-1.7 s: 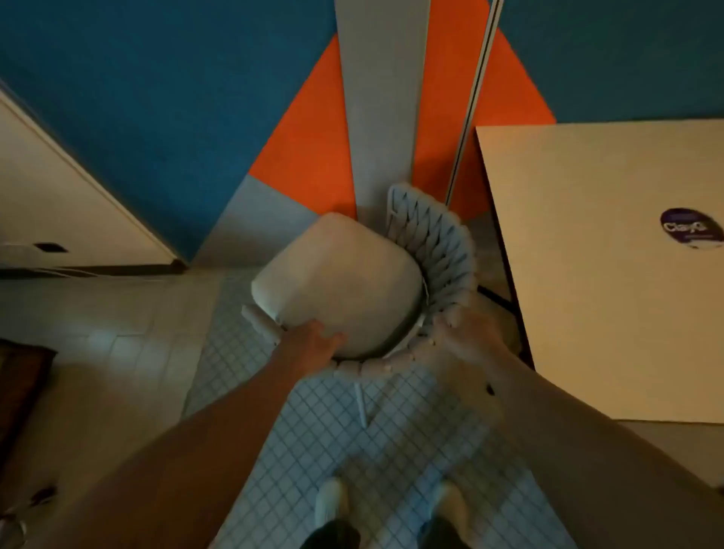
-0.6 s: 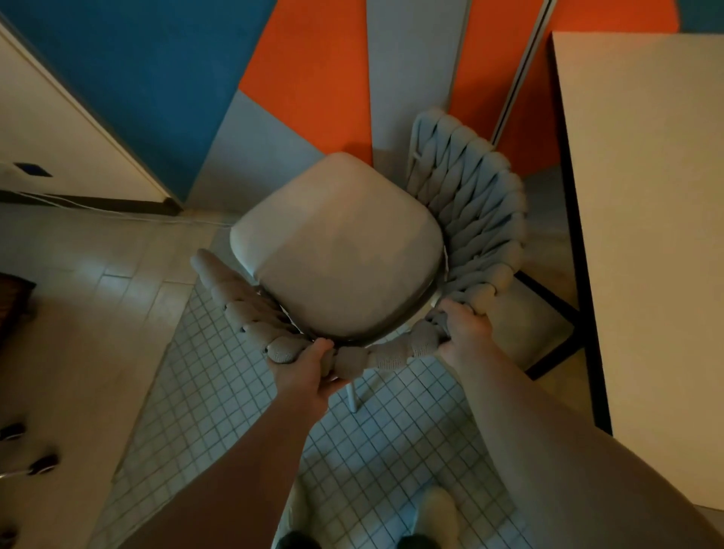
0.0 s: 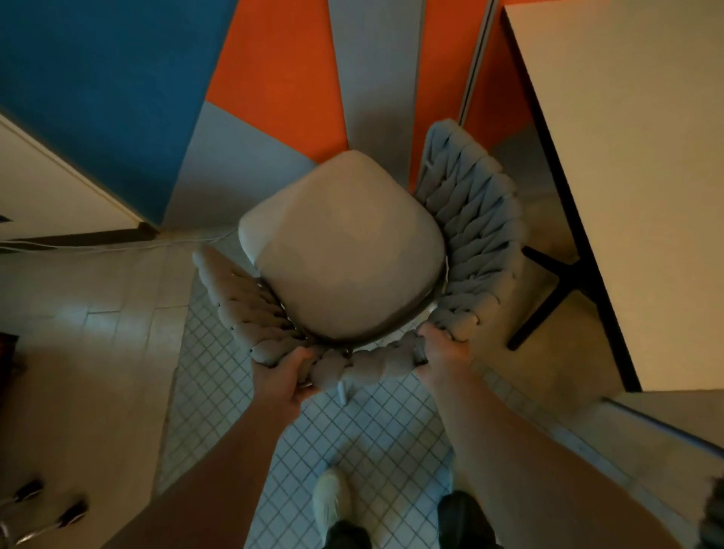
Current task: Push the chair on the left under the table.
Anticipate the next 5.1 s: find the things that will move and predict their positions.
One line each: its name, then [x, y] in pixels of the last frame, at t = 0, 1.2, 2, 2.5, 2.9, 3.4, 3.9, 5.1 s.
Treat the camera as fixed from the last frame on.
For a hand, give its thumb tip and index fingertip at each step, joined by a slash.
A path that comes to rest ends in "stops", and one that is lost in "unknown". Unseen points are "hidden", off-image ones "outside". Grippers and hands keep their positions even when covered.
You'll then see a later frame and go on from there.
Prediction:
grey woven chair with cushion: [355, 258] [344, 264] [352, 264] [344, 270] [351, 271] [364, 268] [358, 264] [331, 263]
left hand: [312, 352]/[300, 340] [292, 351]/[274, 351] [288, 352]/[259, 340] [255, 338]/[227, 313] [253, 316]/[232, 291] [259, 328]/[239, 312] [269, 320]/[258, 309] [243, 283]/[247, 275]
right hand: [409, 332]/[429, 326] [359, 378]/[374, 367] [370, 395]/[379, 362] [317, 403]/[334, 365] [297, 389]/[321, 353] [333, 381]/[331, 409] [370, 362]/[379, 373] [304, 368]/[301, 378]

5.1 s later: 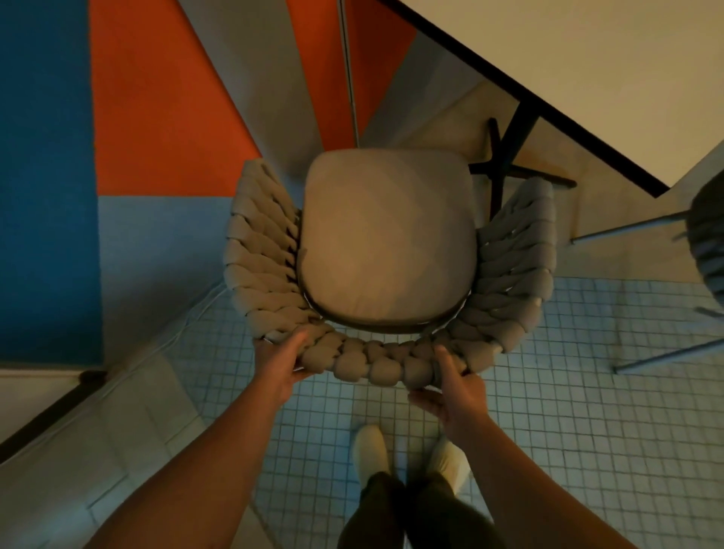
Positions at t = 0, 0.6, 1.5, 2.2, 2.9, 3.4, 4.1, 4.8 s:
grey woven chair with cushion: [388, 252] [391, 251] [387, 254] [383, 253] [383, 250] [380, 246] [370, 238] [364, 235]
left hand: [309, 328]/[298, 322] [290, 311]/[275, 315] [283, 309]/[266, 287] [274, 296]/[255, 281] [265, 297]/[235, 264] [250, 263]/[232, 225] [239, 238]/[221, 207] [236, 244]/[230, 208]
right hand: [435, 350]/[434, 362] [396, 394]/[402, 351] [364, 380]/[375, 358] [376, 363]/[382, 357] [391, 352]/[410, 357] [354, 341]/[371, 350] [286, 321]/[320, 307] [273, 328]/[289, 317]

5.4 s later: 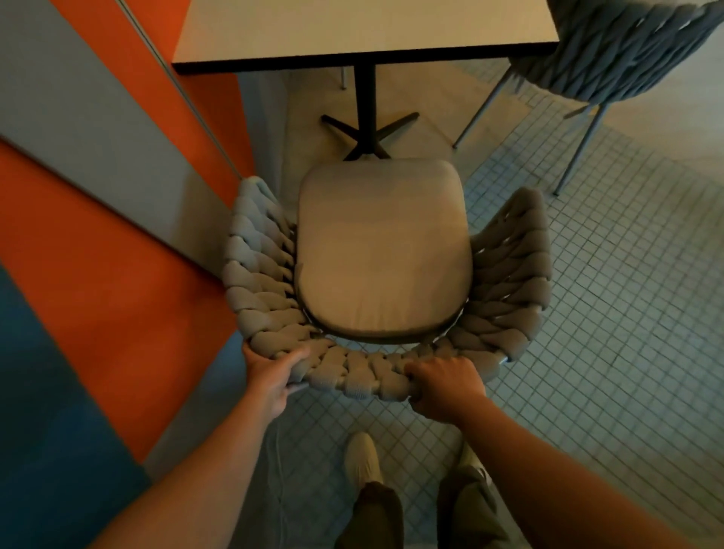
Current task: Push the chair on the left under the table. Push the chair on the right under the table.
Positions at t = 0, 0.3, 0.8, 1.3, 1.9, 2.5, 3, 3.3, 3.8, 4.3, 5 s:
grey woven chair with cushion: [384, 260] [384, 265] [376, 275] [375, 268] stops
left hand: [309, 349]/[260, 329] [301, 350]/[265, 328] [287, 370]/[253, 355] [300, 365]/[278, 355] [326, 422]/[306, 378] [391, 423]/[383, 379] [564, 395]/[532, 358] [723, 371]/[669, 332] outside/[719, 202] outside/[708, 57] outside
right hand: [408, 392]/[408, 373] [413, 393]/[408, 376] [405, 409]/[402, 394] [402, 403]/[398, 383] [413, 424]/[413, 385] [456, 424]/[461, 384] [624, 396]/[616, 353] outside outside outside outside/[713, 6]

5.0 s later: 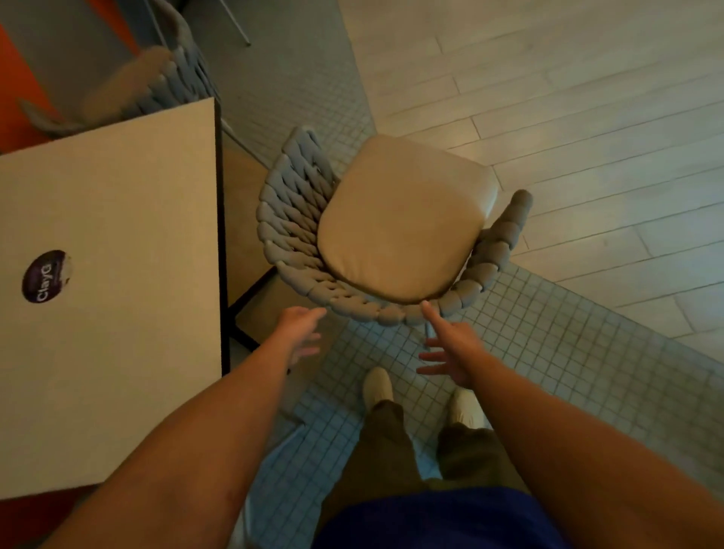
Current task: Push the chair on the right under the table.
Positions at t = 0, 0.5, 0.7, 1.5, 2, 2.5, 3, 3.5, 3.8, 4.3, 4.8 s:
grey woven chair with cushion: [398, 229] [396, 225] [396, 226] [388, 219] [390, 213] [386, 214] [389, 208] [404, 196] [411, 189] [420, 186] [417, 189]
left hand: [325, 309]/[314, 311] [312, 266]/[294, 268] [312, 275]/[296, 269] [357, 298]/[332, 301] [371, 295]/[325, 300] [383, 308]/[360, 295] [390, 312]/[364, 305] [453, 288]/[415, 293] [473, 269]/[435, 282] [417, 293]/[429, 301] [415, 282]/[411, 289]
right hand: [418, 302]/[435, 321] [407, 290]/[418, 304] [408, 299]/[424, 311] [461, 262]/[469, 262] [483, 237]/[494, 238] [426, 276]/[447, 279] [433, 296]/[445, 281] [486, 258]/[481, 244] [499, 237]/[482, 225] [502, 223]/[509, 230] [482, 229]/[482, 237]

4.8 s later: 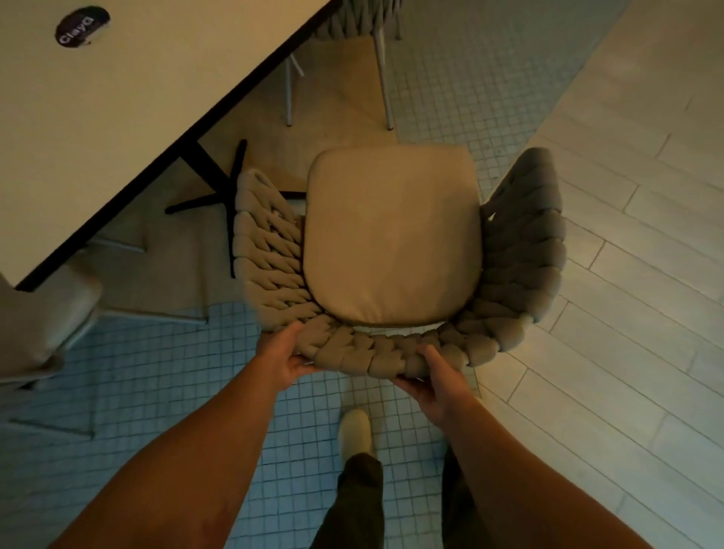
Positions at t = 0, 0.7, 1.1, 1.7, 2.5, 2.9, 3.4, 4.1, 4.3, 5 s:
grey woven chair with cushion: [393, 249] [383, 251] [385, 245] [372, 250] [390, 233] [386, 236] [392, 247] [394, 258] [397, 251] [392, 222]
left hand: [309, 321]/[309, 323] [334, 359]/[336, 359] [340, 354]/[310, 372] [388, 371]/[356, 353] [422, 369]/[373, 349] [444, 371]/[389, 356] [435, 363]/[399, 366] [390, 370]/[336, 403] [394, 368]/[360, 379] [396, 331]/[359, 342]
right hand: [412, 346]/[414, 352] [444, 330]/[448, 338] [455, 309]/[464, 315] [450, 313]/[452, 311] [478, 315]/[499, 292] [485, 306]/[497, 276] [484, 271]/[496, 275] [490, 265]/[508, 241] [490, 257]/[494, 235] [475, 220]/[474, 201]

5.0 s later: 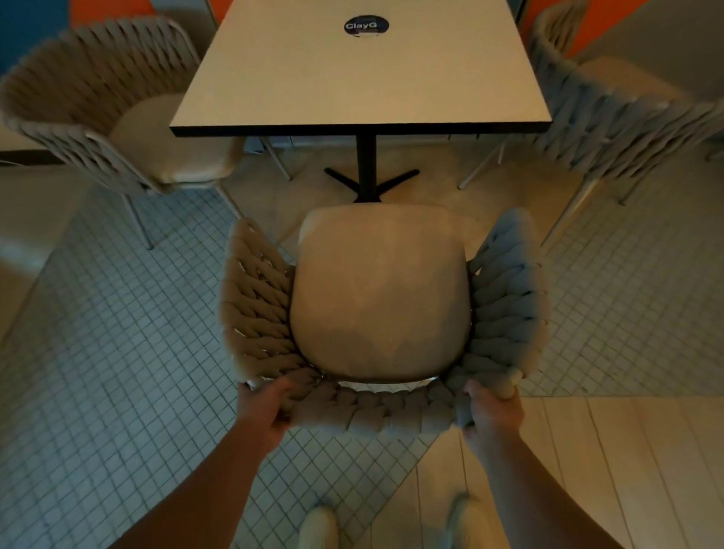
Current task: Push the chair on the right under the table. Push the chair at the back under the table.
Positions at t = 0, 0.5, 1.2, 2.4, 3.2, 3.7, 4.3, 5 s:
left hand: [302, 385]/[278, 362] [293, 392]/[271, 371] [295, 381]/[274, 358] [291, 388]/[279, 371] [288, 396]/[279, 395] [309, 491]/[309, 435] [360, 524]/[351, 484] outside/[708, 443]
right hand: [460, 383]/[482, 369] [450, 388]/[473, 374] [454, 379]/[476, 366] [450, 392]/[456, 389] [448, 396]/[461, 395] [431, 451]/[461, 478] [471, 530]/[488, 483] outside

